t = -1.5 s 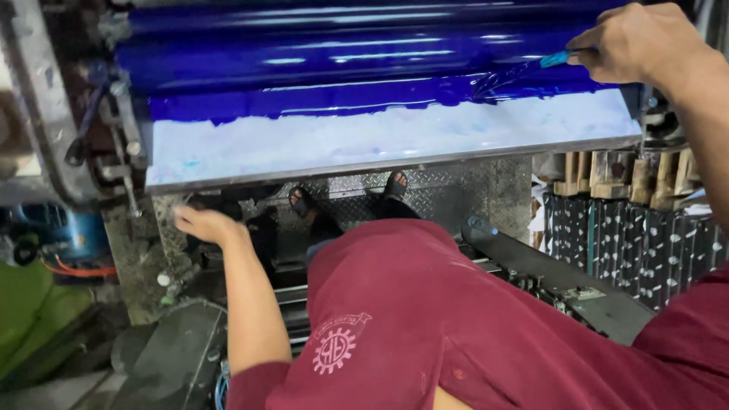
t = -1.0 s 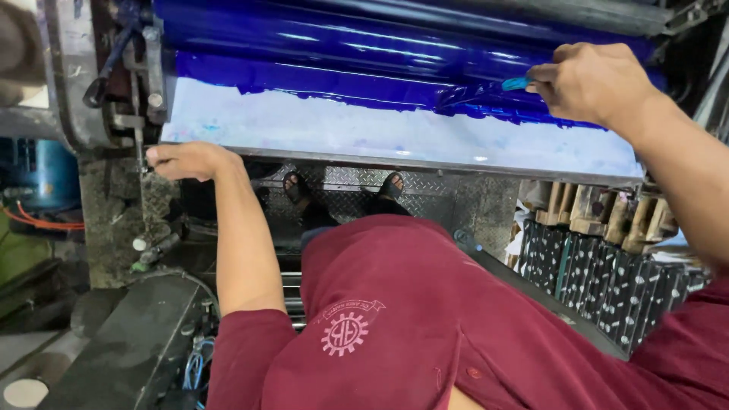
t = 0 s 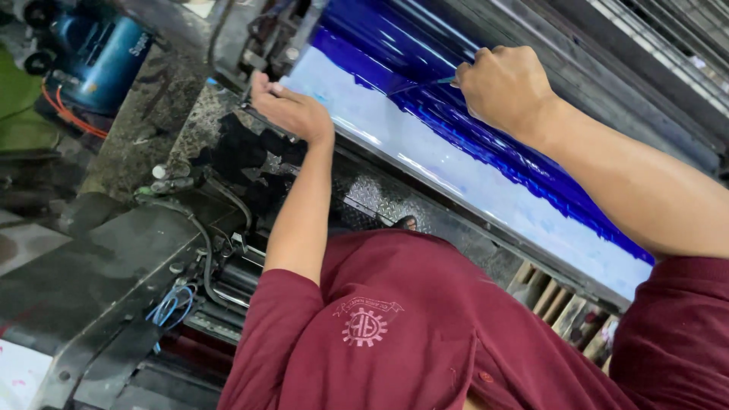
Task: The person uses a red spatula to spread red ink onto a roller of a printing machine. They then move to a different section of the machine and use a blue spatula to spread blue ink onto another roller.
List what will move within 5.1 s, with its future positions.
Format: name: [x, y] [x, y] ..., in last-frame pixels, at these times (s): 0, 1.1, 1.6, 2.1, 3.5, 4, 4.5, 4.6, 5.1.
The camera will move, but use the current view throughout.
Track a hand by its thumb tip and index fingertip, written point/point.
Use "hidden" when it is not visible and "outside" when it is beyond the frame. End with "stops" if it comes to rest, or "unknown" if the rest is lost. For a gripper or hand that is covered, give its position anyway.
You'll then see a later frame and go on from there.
blue-handled ink spatula: [428, 84] hidden hidden [490, 128] hidden hidden [693, 269] [686, 273] [636, 239]
left hand: [271, 83]/[258, 73] [274, 78]/[259, 68] [276, 76]/[263, 67] [282, 86]/[270, 72] [272, 78]/[259, 68] [262, 79]/[251, 69] [247, 88]/[238, 76] [247, 90]/[238, 78] [265, 87]/[250, 72]

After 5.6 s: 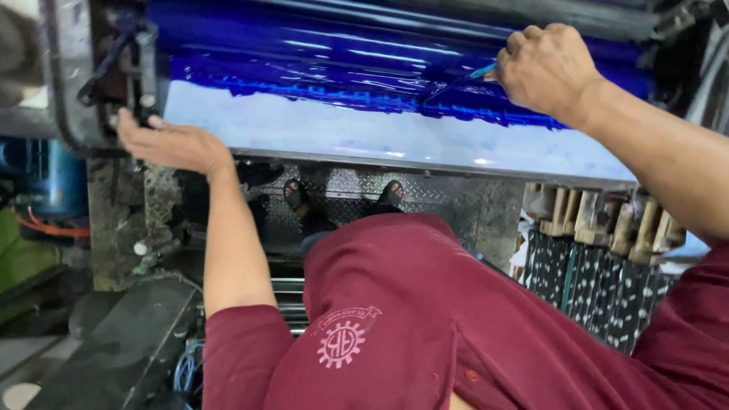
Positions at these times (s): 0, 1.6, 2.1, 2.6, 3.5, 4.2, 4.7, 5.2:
blue-handled ink spatula: [460, 82] hidden hidden [365, 65] [491, 87] hidden hidden [657, 111]
left hand: [148, 119]/[122, 112] [148, 121]/[121, 114] [146, 121]/[125, 112] [153, 117]/[135, 106] [161, 118]/[143, 106] [157, 116]/[138, 103] [151, 124]/[129, 112] [147, 131]/[127, 119]

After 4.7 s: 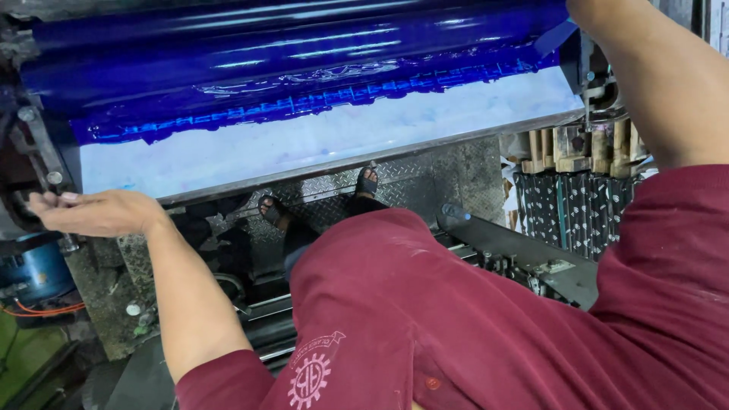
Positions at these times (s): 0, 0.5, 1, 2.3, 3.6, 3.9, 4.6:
blue-handled ink spatula: hidden [579, 32] [478, 51] [236, 101] [146, 67] [146, 37] [212, 63]
left hand: [57, 200]/[29, 195] [57, 208]/[30, 203] [55, 215]/[27, 212] [52, 209]/[28, 208] [55, 211]/[26, 210] [54, 214]/[25, 215] [53, 208]/[27, 208]

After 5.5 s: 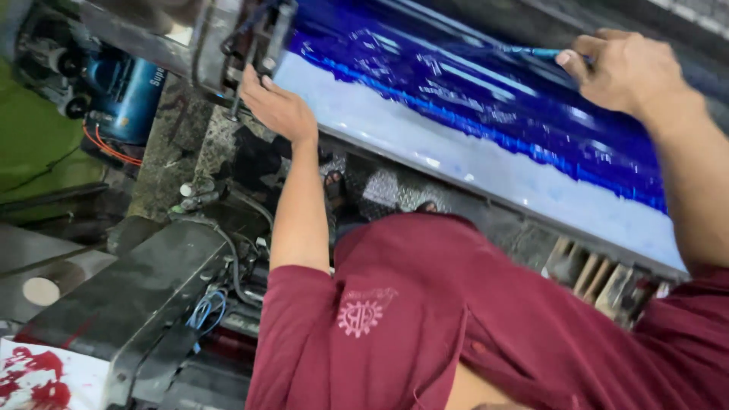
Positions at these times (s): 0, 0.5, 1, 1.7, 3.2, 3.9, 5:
blue-handled ink spatula: [513, 50] [514, 114] [544, 123] [613, 144] outside hidden outside
left hand: [263, 75]/[249, 62] [265, 75]/[252, 64] [267, 73]/[255, 62] [268, 73]/[254, 61] outside outside [423, 207]/[438, 183]
right hand: [563, 60]/[578, 55] [544, 164]/[555, 148] [581, 158]/[558, 169] [630, 200]/[613, 201] [326, 137]/[337, 108] [359, 134]/[367, 114] [525, 290]/[523, 274]

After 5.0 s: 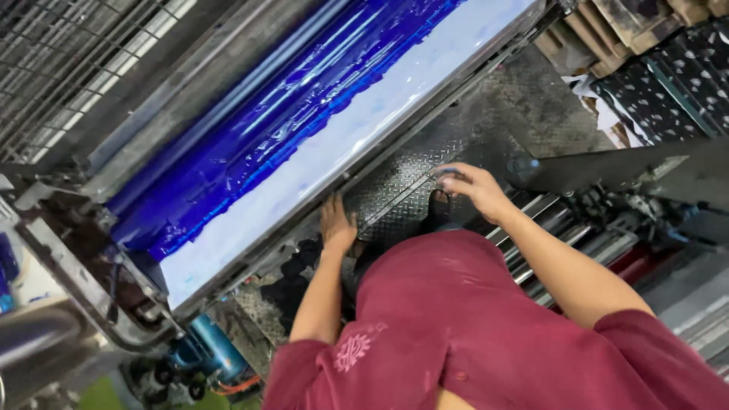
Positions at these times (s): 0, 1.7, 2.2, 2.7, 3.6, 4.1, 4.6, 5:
right hand: [449, 182]/[439, 172] [629, 49]/[635, 40] outside outside outside outside outside outside

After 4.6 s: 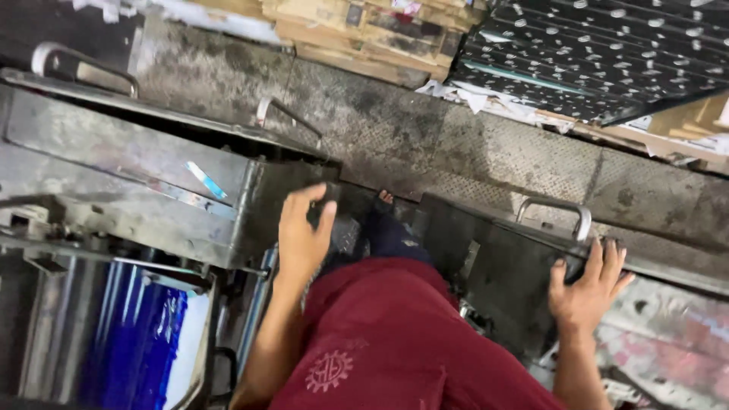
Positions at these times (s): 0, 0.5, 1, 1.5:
left hand: [332, 205]/[323, 191] [368, 131]/[364, 122] [441, 77]/[441, 71] [410, 67]/[411, 62]
right hand: [561, 261]/[600, 241] [563, 245]/[599, 228] [568, 239]/[614, 224] unknown

